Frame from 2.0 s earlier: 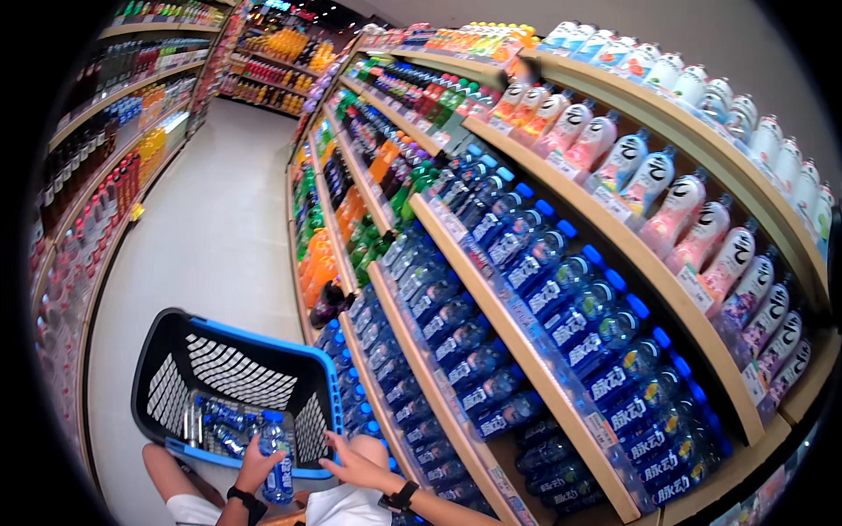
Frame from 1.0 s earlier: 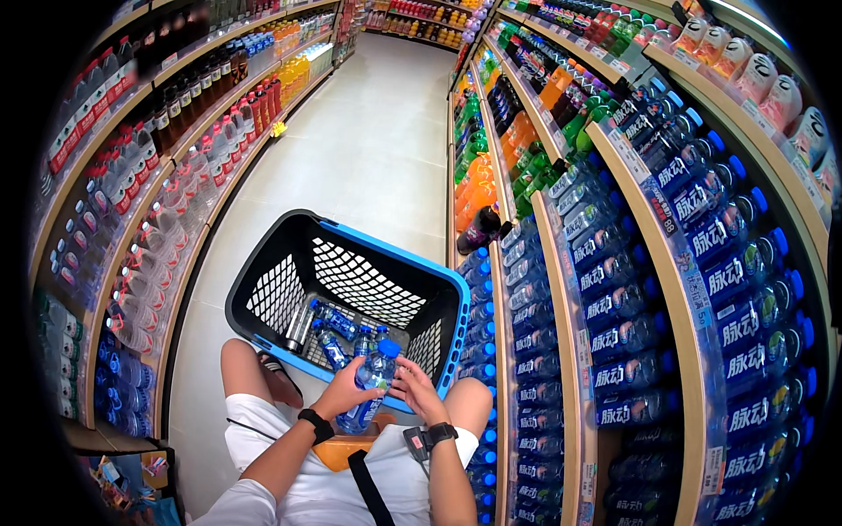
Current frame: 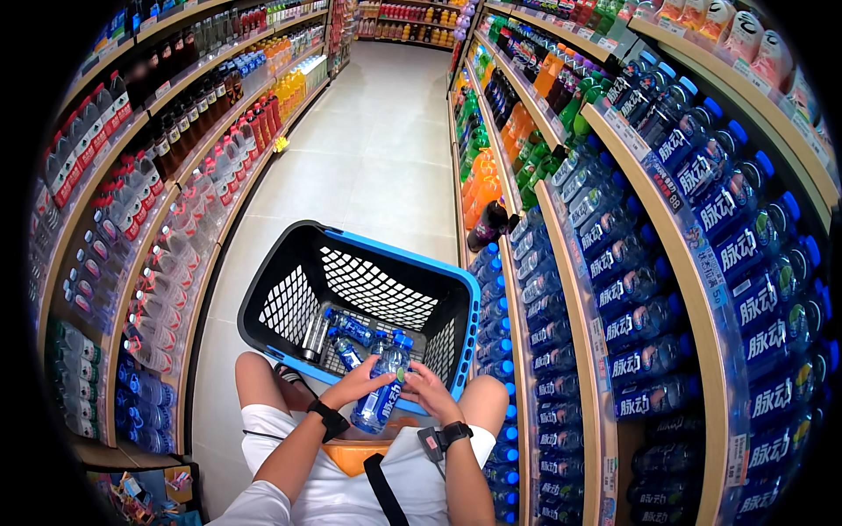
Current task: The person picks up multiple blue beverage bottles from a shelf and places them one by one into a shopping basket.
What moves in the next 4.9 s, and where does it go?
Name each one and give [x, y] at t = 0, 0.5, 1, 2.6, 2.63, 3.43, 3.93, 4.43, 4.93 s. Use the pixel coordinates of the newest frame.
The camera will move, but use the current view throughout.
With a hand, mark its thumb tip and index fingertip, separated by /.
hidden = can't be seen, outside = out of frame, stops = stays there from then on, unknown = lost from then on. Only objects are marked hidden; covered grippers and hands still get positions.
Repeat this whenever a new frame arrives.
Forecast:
blue Mizone drink bottle: [382, 388] [383, 386] [386, 390] [406, 391] [404, 392] [398, 390] [398, 387] [395, 383] [388, 382]
left hand: [394, 376]/[391, 362] [393, 375]/[380, 351] [391, 381]/[389, 359] [400, 427]/[392, 372] [399, 428]/[394, 373] [390, 411]/[397, 368] [392, 405]/[399, 371] [383, 375]/[379, 366] [360, 362]/[368, 364]
right hand: [408, 374]/[404, 364] [407, 375]/[404, 365] [412, 372]/[408, 366] [427, 365]/[417, 359] [428, 365]/[418, 360] [444, 357]/[434, 361] [442, 358]/[431, 362] [442, 358]/[432, 360] [437, 364]/[436, 366]

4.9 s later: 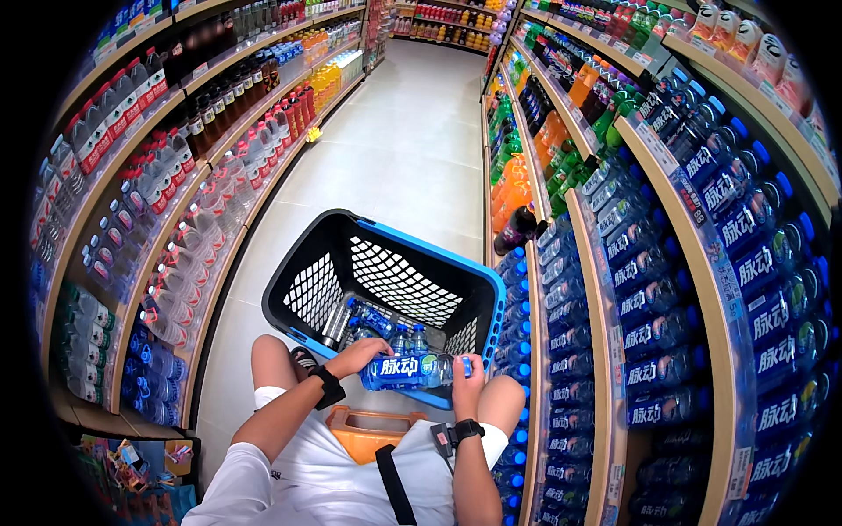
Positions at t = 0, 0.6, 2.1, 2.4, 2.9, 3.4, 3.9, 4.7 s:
blue Mizone drink bottle: [413, 372] [436, 365] [437, 381] [433, 379] [431, 381] [426, 372] [429, 381] [429, 381]
left hand: [387, 350]/[394, 353] [401, 359]/[401, 351] [400, 371]/[394, 371] [398, 369]/[392, 368] [399, 371]/[392, 366] [397, 370]/[389, 370] [394, 371]/[387, 372] [388, 364]/[380, 365]
right hand: [464, 359]/[462, 362] [477, 358]/[481, 361] [445, 380]/[448, 373] [436, 389]/[439, 382] [440, 391]/[438, 381] [438, 388]/[438, 386] [483, 359]/[475, 362] outside

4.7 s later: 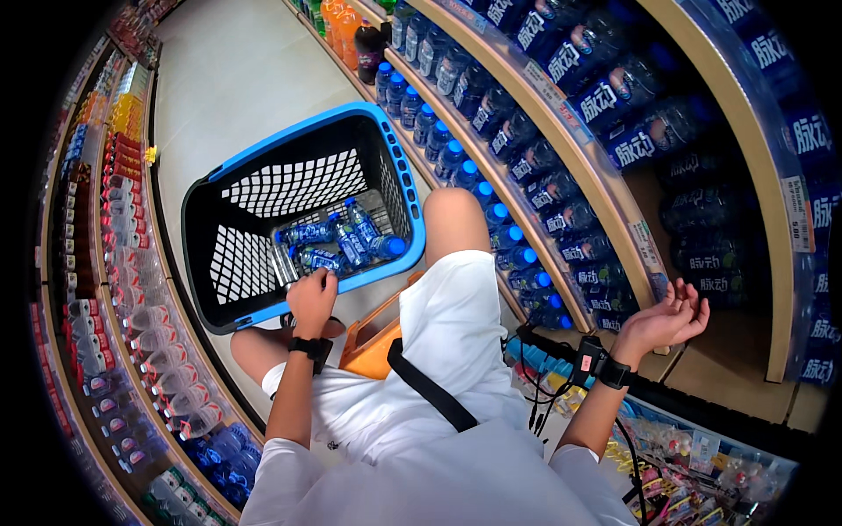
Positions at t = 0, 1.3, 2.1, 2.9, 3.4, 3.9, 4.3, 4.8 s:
blue Mizone drink bottle: hidden hidden [358, 346] [385, 272] [372, 255] [367, 255] stops
left hand: [330, 274]/[326, 280] [329, 268]/[330, 280] [329, 259]/[333, 277] [313, 252]/[332, 248] [346, 263]/[349, 261] [355, 268]/[352, 265] [353, 273]/[347, 257] [354, 275]/[346, 257]
right hand: [692, 302]/[702, 296] [729, 254]/[734, 256] [373, 310]/[360, 291] [395, 208]/[394, 219] [378, 185]/[376, 200] [366, 194]/[356, 212] [366, 202]/[355, 219] [366, 203]/[356, 218]

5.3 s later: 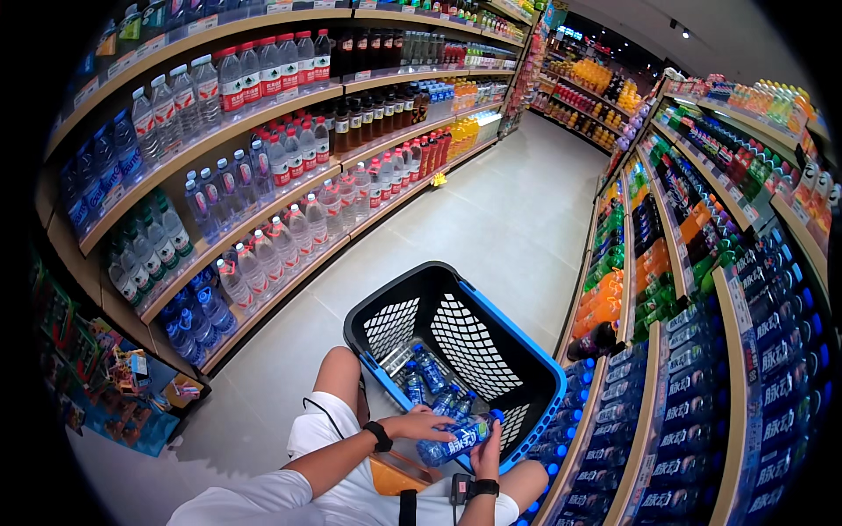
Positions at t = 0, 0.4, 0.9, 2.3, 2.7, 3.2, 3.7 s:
left hand: [451, 441]/[454, 426] [452, 441]/[454, 424] [452, 443]/[454, 425] [448, 444]/[455, 427] [449, 442]/[453, 428] [445, 439]/[434, 434] [447, 443]/[440, 435]

